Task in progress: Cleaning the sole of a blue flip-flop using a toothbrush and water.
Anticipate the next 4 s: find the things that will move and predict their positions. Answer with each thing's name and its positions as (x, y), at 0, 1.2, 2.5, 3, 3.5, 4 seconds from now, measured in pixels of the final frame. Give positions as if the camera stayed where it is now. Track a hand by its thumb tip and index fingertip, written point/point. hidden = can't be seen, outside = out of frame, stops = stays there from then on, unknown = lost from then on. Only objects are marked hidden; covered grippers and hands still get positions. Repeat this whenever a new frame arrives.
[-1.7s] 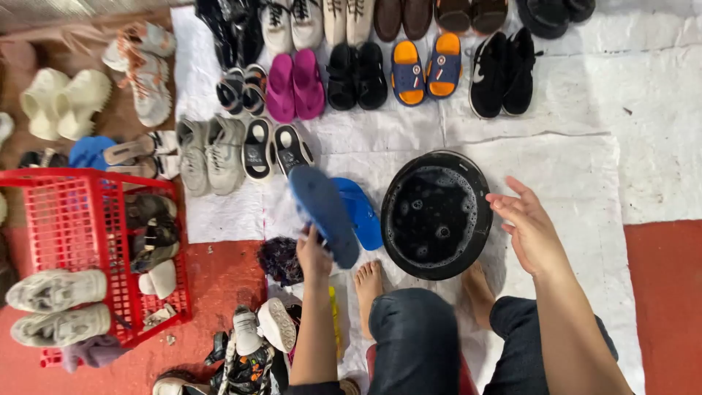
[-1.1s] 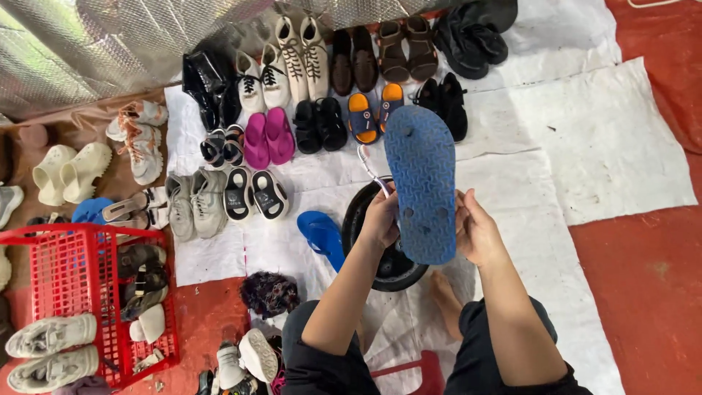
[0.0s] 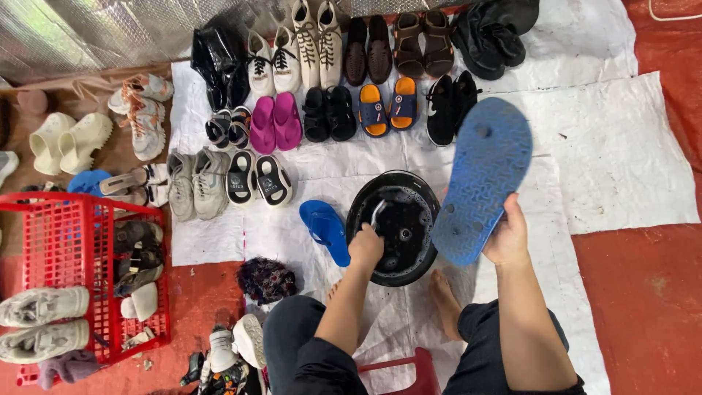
blue flip-flop: (483, 181) (455, 243) (452, 254) (447, 259) (436, 255) (439, 254)
white and purple toothbrush: (375, 219) (372, 236) (396, 243) (416, 249) (378, 250) (408, 254)
left hand: (383, 235)/(366, 229) (369, 254)/(367, 253) (392, 256)/(389, 263) (412, 265)/(411, 269) (385, 263)/(376, 250) (403, 269)/(404, 271)
right hand: (512, 188)/(478, 173) (496, 238)/(473, 227) (489, 263)/(508, 243) (474, 266)/(474, 242) stops

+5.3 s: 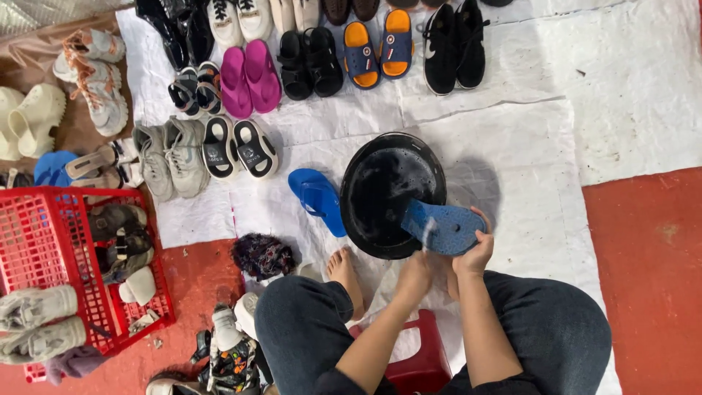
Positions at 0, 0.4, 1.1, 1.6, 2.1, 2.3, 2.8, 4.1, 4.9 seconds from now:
blue flip-flop: (444, 227) (447, 227) (444, 230) (442, 231) (448, 214) (456, 208) (453, 211) (448, 214) (458, 220)
white and purple toothbrush: (426, 238) (424, 234) (427, 226) (411, 228) (388, 211) (388, 215) (424, 227) (414, 222) (415, 216)
left hand: (428, 256)/(430, 263) (429, 258)/(429, 262) (427, 240)/(427, 250) (411, 242)/(412, 249) (389, 226)/(388, 233) (382, 229)/(380, 236) (426, 254)/(426, 257) (414, 241)/(414, 246) (413, 240)/(411, 241)
right hand: (476, 233)/(473, 210) (477, 233)/(473, 209) (476, 233)/(470, 209) (476, 232)/(470, 208) (488, 230)/(488, 200) (490, 229)/(496, 197) (485, 229)/(488, 203) (489, 232)/(489, 203) (505, 227)/(495, 205)

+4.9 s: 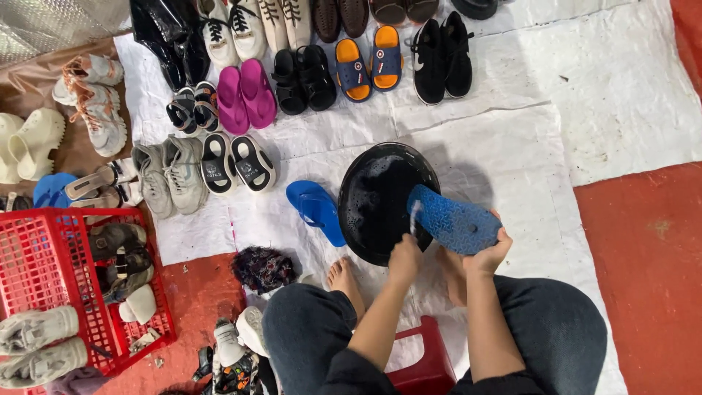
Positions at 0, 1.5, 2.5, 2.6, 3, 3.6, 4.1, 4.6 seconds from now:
blue flip-flop: (454, 222) (442, 219) (439, 214) (437, 215) (443, 225) (443, 234) stops
white and purple toothbrush: (412, 221) (413, 219) (395, 221) (393, 232) (391, 215) (405, 226) (412, 222) (411, 230)
left hand: (412, 244)/(410, 245) (416, 237)/(417, 241) (393, 238)/(393, 244) (389, 249)/(388, 257) (390, 231)/(388, 237) (408, 246)/(409, 247) (413, 237)/(414, 242) (413, 249)/(413, 256)
right hand: (500, 227)/(490, 206) (461, 225)/(461, 204) (482, 227)/(474, 207) (486, 228)/(476, 207) (490, 231)/(482, 213) (481, 234)/(471, 214) stops

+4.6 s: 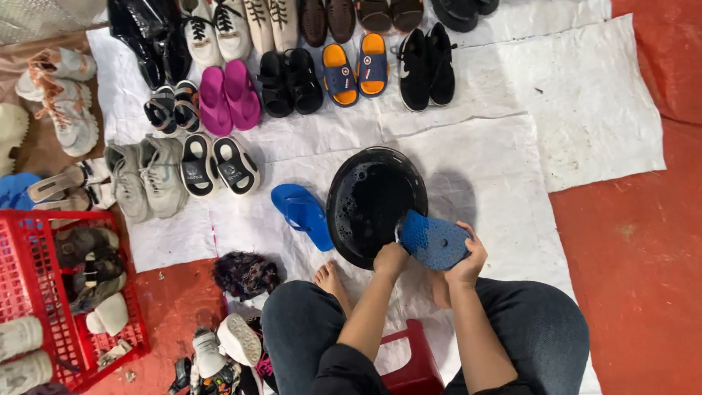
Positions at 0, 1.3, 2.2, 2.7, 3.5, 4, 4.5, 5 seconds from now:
blue flip-flop: (434, 240) (434, 235) (432, 231) (429, 227) (410, 216) (393, 214) (440, 216) (448, 218)
white and purple toothbrush: (397, 235) (405, 227) (396, 224) (373, 216) (369, 237) (350, 235) (378, 219) (367, 206)
left hand: (399, 253)/(399, 260) (407, 245)/(406, 251) (398, 229)/(398, 244) (365, 231)/(364, 233) (387, 238)/(380, 239) (368, 238)/(361, 237) (392, 238)/(386, 234) (372, 228)/(372, 223)
right hand: (466, 242)/(458, 223) (458, 237)/(451, 219) (456, 233)/(450, 215) (467, 238)/(462, 219) (430, 235)/(439, 220) (435, 224)/(427, 221) (491, 160)/(506, 157) (480, 228)/(498, 218)

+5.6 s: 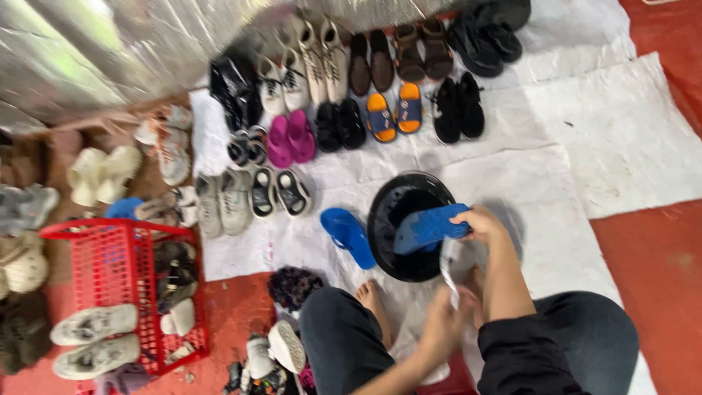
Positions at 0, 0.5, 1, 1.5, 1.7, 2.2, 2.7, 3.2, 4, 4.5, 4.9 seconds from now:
blue flip-flop: (431, 228) (447, 192) (449, 201) (459, 223) (457, 232) (460, 243) (458, 244) (459, 246) (471, 250) (466, 248) (465, 248)
white and purple toothbrush: (450, 280) (474, 307) (355, 282) (376, 261) (400, 240) (423, 244) (439, 243) (425, 245) (438, 250) (448, 249) (451, 245)
left hand: (468, 300)/(470, 299) (419, 294)/(404, 276) (372, 287)/(380, 282) (386, 281)/(382, 278) (405, 258)/(404, 258) (423, 260)/(421, 261) (440, 264)/(436, 264) (426, 261)/(424, 262) (436, 276)/(434, 273) (439, 274)/(438, 268) (439, 273)/(439, 269)
right hand: (449, 220)/(454, 215) (465, 192)/(468, 186) (478, 207)/(487, 192) (479, 232)/(485, 199) (477, 239)/(482, 218) (475, 252)/(484, 235) (470, 252)/(479, 239) (471, 253)/(479, 240) (501, 263)/(510, 252) (497, 262)/(505, 251) (495, 262)/(503, 249)

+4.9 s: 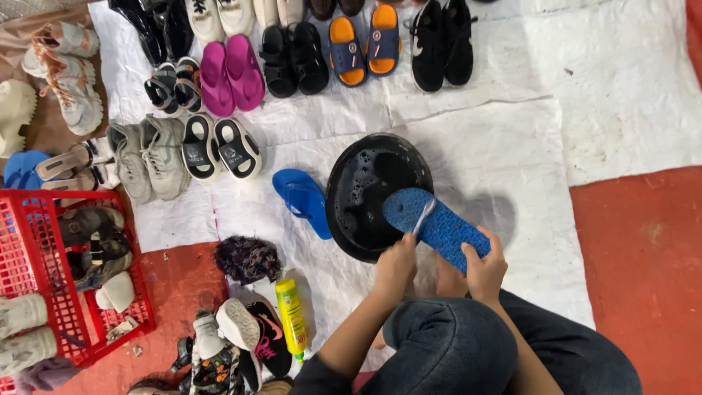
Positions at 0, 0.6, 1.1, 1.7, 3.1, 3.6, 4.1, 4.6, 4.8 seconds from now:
blue flip-flop: (437, 227) (436, 228) (437, 234) (434, 230) (437, 233) (433, 223) (438, 213) stops
white and purple toothbrush: (421, 221) (406, 240) (407, 227) (413, 235) (403, 231) (409, 230) (417, 230) (411, 210) (394, 199)
left hand: (406, 252)/(407, 247) (403, 271)/(401, 264) (410, 252)/(408, 255) (412, 261)/(409, 262) (408, 252)/(406, 252) (364, 226)/(365, 233) (412, 258)/(410, 259) (409, 234)/(405, 231) (393, 219)/(389, 220)
right hand: (469, 245)/(478, 231) (465, 247)/(475, 230) (457, 250)/(468, 237) (454, 247)/(466, 234) (450, 245)/(461, 233) (455, 242)/(469, 227) (463, 236)/(479, 225) (466, 238)/(481, 228) (464, 232)/(477, 220)

